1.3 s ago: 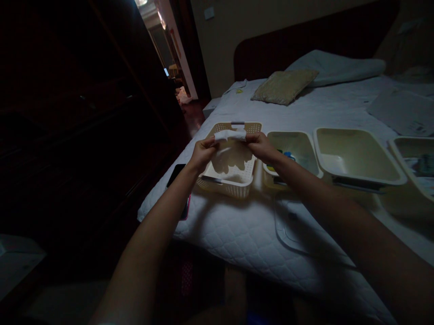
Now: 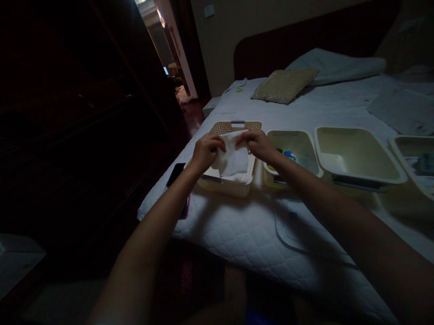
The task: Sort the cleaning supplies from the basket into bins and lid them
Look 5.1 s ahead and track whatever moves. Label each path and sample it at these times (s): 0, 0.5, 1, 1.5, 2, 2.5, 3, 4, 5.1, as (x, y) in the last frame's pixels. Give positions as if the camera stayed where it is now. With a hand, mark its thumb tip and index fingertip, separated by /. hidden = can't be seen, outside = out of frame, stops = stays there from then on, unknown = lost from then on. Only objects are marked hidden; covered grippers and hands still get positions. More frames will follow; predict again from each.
cream rubber glove: (233, 153) (233, 149) (235, 148) (232, 151) (231, 160) (233, 145) (232, 152) (229, 159) (228, 146)
left hand: (218, 150)/(226, 152) (216, 140)/(214, 136) (226, 147)/(220, 142) (231, 149)/(230, 146) (230, 154)/(230, 152) (225, 150)/(226, 143) (221, 161)/(221, 156) (223, 158)/(224, 154) (226, 154)/(227, 151)
right hand: (246, 143)/(237, 145) (240, 134)/(239, 131) (235, 139)/(238, 124) (230, 144)/(233, 125) (232, 159)/(228, 145) (234, 144)/(234, 139) (242, 157)/(237, 149) (236, 156)/(232, 142) (232, 153)/(228, 147)

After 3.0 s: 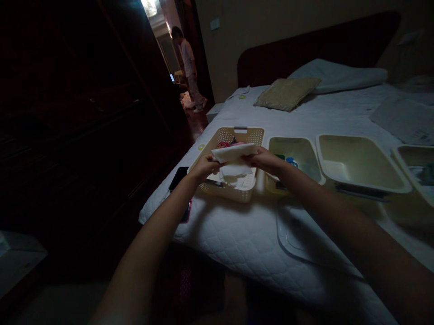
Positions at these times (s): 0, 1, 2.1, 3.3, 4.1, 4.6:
cream rubber glove: (235, 157) (232, 164) (231, 152) (231, 161) (236, 160) (283, 152)
left hand: (224, 166)/(224, 161) (226, 163)/(227, 160) (229, 159)/(230, 156) (226, 161)/(230, 154) (234, 163)/(233, 158) (277, 156)/(272, 158)
right hand: (244, 162)/(240, 155) (239, 162)/(235, 148) (235, 159)/(231, 152) (234, 154)/(234, 150) (239, 160)/(237, 152) (286, 153)/(286, 146)

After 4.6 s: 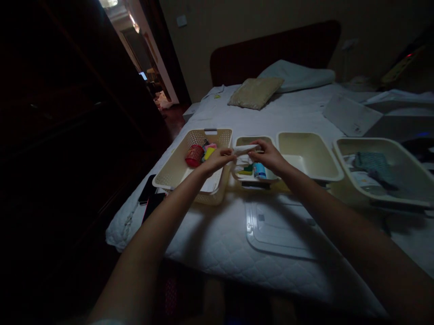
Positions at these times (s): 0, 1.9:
cream rubber glove: (244, 153) (257, 167)
left hand: (238, 158)/(235, 160) (247, 162)/(248, 163)
right hand: (247, 154)/(248, 147) (257, 170)/(255, 168)

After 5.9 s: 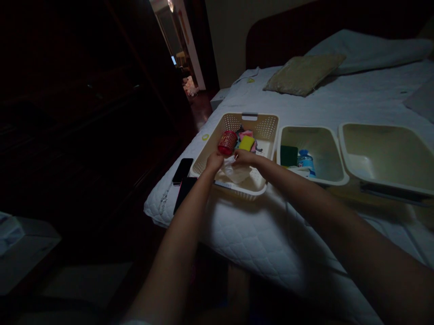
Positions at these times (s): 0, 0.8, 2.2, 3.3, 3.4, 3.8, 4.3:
white fabric glove: (234, 169) (229, 151) (248, 145) (248, 148) (253, 146) stops
left hand: (223, 159)/(225, 156) (236, 150)/(233, 144) (240, 140)/(241, 132) (245, 141)/(238, 125) (249, 144)/(242, 127) (249, 145)/(246, 135) (243, 149)/(241, 139)
right hand: (231, 166)/(231, 159) (232, 143)/(227, 141) (259, 136)/(252, 129) (258, 147)/(252, 137) (259, 144)/(256, 134) (262, 142)/(259, 131) (266, 148)/(260, 138)

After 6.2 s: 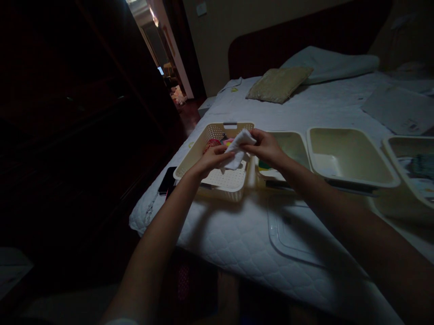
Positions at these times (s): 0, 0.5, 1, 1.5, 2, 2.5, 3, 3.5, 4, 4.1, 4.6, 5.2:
white fabric glove: (238, 147) (236, 144) (245, 144) (301, 138) (345, 160) (350, 170) (342, 168) (332, 182) (332, 183) (331, 182) (330, 175) (328, 165)
cream plastic bin with grey latches: (351, 160) (351, 160) (351, 160) (351, 160) (351, 160) (353, 157) (347, 158) (347, 159) (350, 157) (350, 159) (341, 158) (347, 159)
left hand: (237, 154)/(237, 152) (238, 140)/(237, 140) (243, 150)/(240, 138) (294, 147)/(289, 135) (334, 165)/(336, 156) (342, 179)/(343, 174) (342, 200)/(335, 198) (338, 202)/(334, 199) (340, 203)/(335, 201) (341, 203)/(335, 201) (340, 185)/(334, 185) (248, 147)/(248, 144)
right hand: (240, 147)/(240, 141) (242, 157)/(229, 145) (243, 150)/(241, 131) (298, 142)/(307, 131) (347, 159)/(356, 155) (348, 168)/(354, 164) (350, 167)/(350, 159) (342, 184)/(337, 179) (343, 188)/(341, 185) (344, 187)/(340, 183) (346, 153)/(344, 143) (286, 145)/(282, 137)

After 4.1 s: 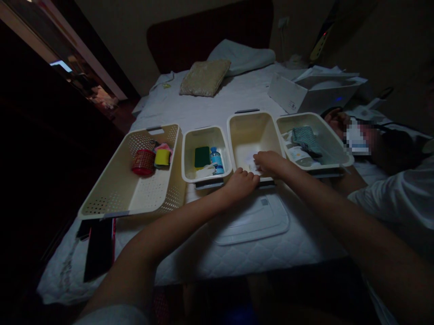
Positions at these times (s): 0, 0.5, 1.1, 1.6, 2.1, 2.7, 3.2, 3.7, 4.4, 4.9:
white fabric glove: (252, 164) (249, 159) (245, 151) (245, 151) (245, 151) (245, 151) (245, 151) (245, 151) hidden hidden
yellow and green sponge: (162, 158) (162, 158) (162, 158) (162, 158) (162, 158) hidden hidden (150, 147) (203, 142) (227, 138)
left hand: (254, 182)/(252, 181) (249, 169)/(248, 168) (167, 154)/(169, 150) (133, 174)/(135, 167) (132, 175)/(130, 168) (138, 184)/(136, 177) (144, 185)/(142, 178) unknown
right hand: (259, 166)/(257, 163) (251, 139)/(249, 130) (200, 144)/(198, 137) (150, 168)/(149, 159) (149, 173)/(153, 156) unknown

